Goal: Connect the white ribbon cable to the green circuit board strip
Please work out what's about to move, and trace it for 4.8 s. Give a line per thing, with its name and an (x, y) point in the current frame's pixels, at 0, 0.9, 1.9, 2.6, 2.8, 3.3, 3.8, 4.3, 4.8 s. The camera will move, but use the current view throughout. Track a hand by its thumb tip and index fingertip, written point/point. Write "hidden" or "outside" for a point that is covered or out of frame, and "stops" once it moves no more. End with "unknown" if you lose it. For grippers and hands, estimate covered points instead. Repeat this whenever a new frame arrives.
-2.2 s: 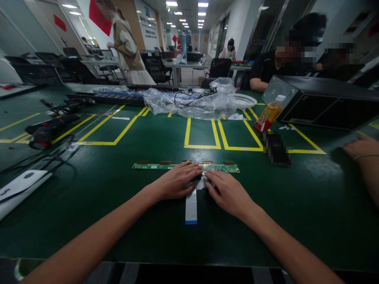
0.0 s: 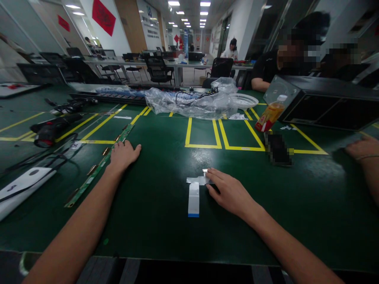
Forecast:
green circuit board strip: (104, 163) (190, 165) (190, 164) (190, 164) (189, 164) (105, 165) stops
white ribbon cable with blue tip: (194, 192) (186, 201) (192, 196) (191, 198) (191, 199) (142, 149) (144, 148) (188, 179) (195, 188)
left hand: (140, 145)/(128, 142) (204, 192)/(209, 174) (203, 195)/(208, 174) (198, 191)/(205, 176) (199, 191)/(208, 177) (141, 146)/(136, 142) (144, 144)/(136, 140) (187, 174)/(193, 163) (157, 149)/(153, 141)
right hand: (209, 186)/(204, 175) (202, 193)/(199, 177) (203, 193)/(203, 176) (208, 184)/(202, 173) (213, 179)/(203, 167) (213, 179)/(206, 172) (213, 179)/(206, 174) (211, 181)/(205, 170) (209, 186)/(203, 171)

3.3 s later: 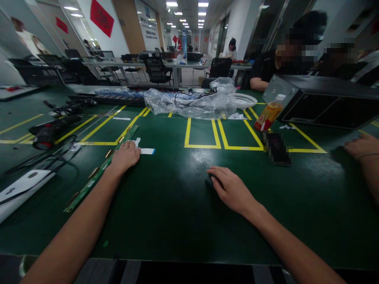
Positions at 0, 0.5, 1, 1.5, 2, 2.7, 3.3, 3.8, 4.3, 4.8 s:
green circuit board strip: (104, 166) (103, 165) (103, 165) (103, 165) (103, 165) (189, 166) (189, 166) (188, 165) (139, 157) (102, 167)
white ribbon cable with blue tip: (142, 150) (143, 149) (188, 180) (195, 188) (195, 188) (189, 203) (191, 198) (192, 197) (172, 159) (146, 149)
left hand: (141, 147)/(136, 143) (143, 145)/(136, 141) (187, 174)/(193, 163) (157, 150)/(152, 142) (138, 146)/(124, 144) (200, 189)/(206, 171) (198, 189)/(205, 173) (196, 188)/(205, 170) (171, 155)/(169, 147) (144, 144)/(134, 141)
right hand: (213, 179)/(205, 172) (213, 179)/(206, 174) (211, 181)/(205, 170) (209, 186)/(203, 171) (206, 188)/(203, 171) (201, 193)/(198, 178) (200, 193)/(202, 176) (203, 191)/(201, 174) (212, 179)/(206, 175) (210, 180)/(204, 177)

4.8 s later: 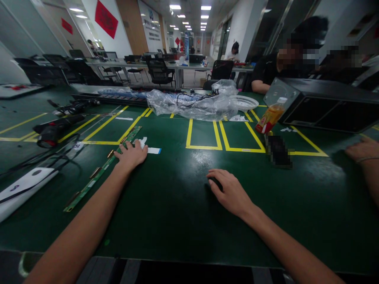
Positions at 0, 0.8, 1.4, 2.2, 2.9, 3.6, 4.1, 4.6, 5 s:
green circuit board strip: (106, 166) (109, 165) (110, 164) (133, 153) (193, 165) (192, 166) (183, 162) (106, 165) (107, 164)
white ribbon cable with blue tip: (148, 149) (194, 193) (194, 193) (194, 193) (188, 198) (192, 198) (196, 189) (146, 149) (167, 159)
left hand: (147, 144)/(137, 140) (185, 167)/(185, 155) (145, 147)/(131, 145) (160, 150)/(154, 143) (202, 189)/(208, 173) (200, 192)/(208, 172) (198, 180)/(203, 167) (144, 145)/(136, 140) (166, 156)/(163, 146)
right hand: (212, 181)/(206, 178) (208, 189)/(204, 174) (208, 190)/(204, 174) (208, 191)/(203, 176) (201, 196)/(201, 177) (201, 196)/(203, 175) (210, 182)/(207, 165) stops

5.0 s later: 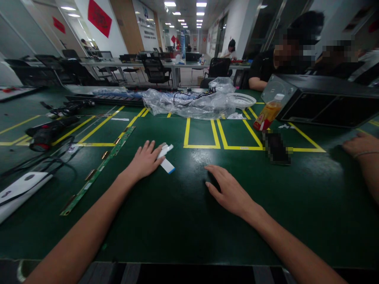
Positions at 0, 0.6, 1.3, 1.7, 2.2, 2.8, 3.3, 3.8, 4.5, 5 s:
green circuit board strip: (101, 166) (101, 166) (169, 160) (188, 166) (188, 166) (174, 162) (100, 167) (100, 166) (102, 167) (114, 158)
white ribbon cable with blue tip: (164, 159) (193, 190) (190, 197) (187, 197) (192, 198) (193, 187) (140, 150) (160, 157) (194, 194) (193, 194)
left hand: (163, 157)/(160, 146) (161, 153)/(156, 145) (186, 171)/(188, 158) (197, 188)/(205, 172) (196, 191)/(206, 171) (193, 176)/(198, 164) (137, 146)/(130, 143) (159, 154)/(154, 146) (143, 148)/(132, 145) (148, 150)/(141, 146)
right hand: (208, 183)/(204, 168) (207, 190)/(201, 173) (203, 193)/(198, 178) (202, 193)/(200, 178) (204, 192)/(201, 176) (210, 180)/(205, 169) (210, 181)/(205, 172) (210, 181)/(205, 172) (207, 188)/(203, 175) (207, 189)/(202, 177)

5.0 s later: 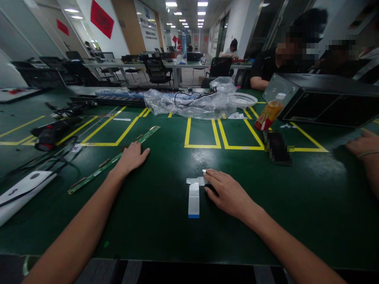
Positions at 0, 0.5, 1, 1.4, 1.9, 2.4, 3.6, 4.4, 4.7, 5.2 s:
green circuit board strip: (117, 158) (190, 165) (190, 165) (189, 165) (132, 160) (107, 168) (108, 166) (128, 159) (190, 166) (190, 167)
white ribbon cable with blue tip: (194, 193) (191, 197) (193, 196) (193, 197) (165, 156) (146, 150) (197, 191) (195, 192) (188, 201) (190, 198)
left hand: (150, 149)/(143, 146) (199, 188)/(206, 172) (199, 192)/(206, 170) (200, 191)/(206, 171) (165, 153)/(162, 145) (145, 146)/(136, 142) (193, 177)/(197, 168) (158, 150)/(153, 146) (201, 185)/(206, 170) (200, 188)/(208, 172)
right hand: (208, 189)/(203, 177) (202, 194)/(200, 177) (203, 193)/(202, 174) (204, 189)/(201, 173) (211, 179)/(206, 171) (210, 181)/(205, 175) (208, 186)/(203, 172) (208, 189)/(202, 176) (201, 196)/(197, 181) (202, 195)/(202, 179)

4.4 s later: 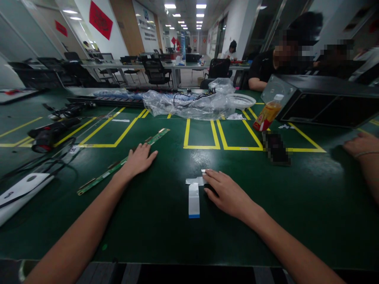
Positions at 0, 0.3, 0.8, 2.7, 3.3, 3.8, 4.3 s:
green circuit board strip: (126, 160) (188, 167) (188, 168) (96, 166) (94, 167) (94, 167) (103, 163)
white ribbon cable with blue tip: (194, 193) (187, 203) (189, 200) (142, 151) (192, 196) stops
left hand: (156, 152)/(152, 147) (200, 186)/(205, 171) (198, 190)/(206, 173) (145, 152)/(144, 145) (196, 190)/(201, 179) (143, 147)/(132, 142) (143, 145)/(140, 143)
right hand: (206, 190)/(201, 177) (200, 197)/(196, 182) (200, 196)/(201, 180) (210, 179)/(205, 174) (205, 188)/(199, 169) (204, 189)/(197, 172) (205, 190)/(197, 173)

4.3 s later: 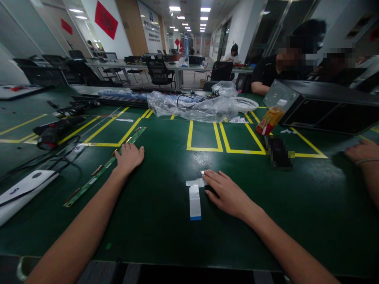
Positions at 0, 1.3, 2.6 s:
green circuit board strip: (108, 163) (188, 169) (93, 169)
white ribbon cable with blue tip: (195, 195) (192, 199) (167, 165)
left hand: (147, 145)/(143, 143) (197, 196)/(205, 174) (169, 160)/(166, 149)
right hand: (208, 192)/(201, 176) (203, 197)/(199, 178) (212, 181)/(206, 175)

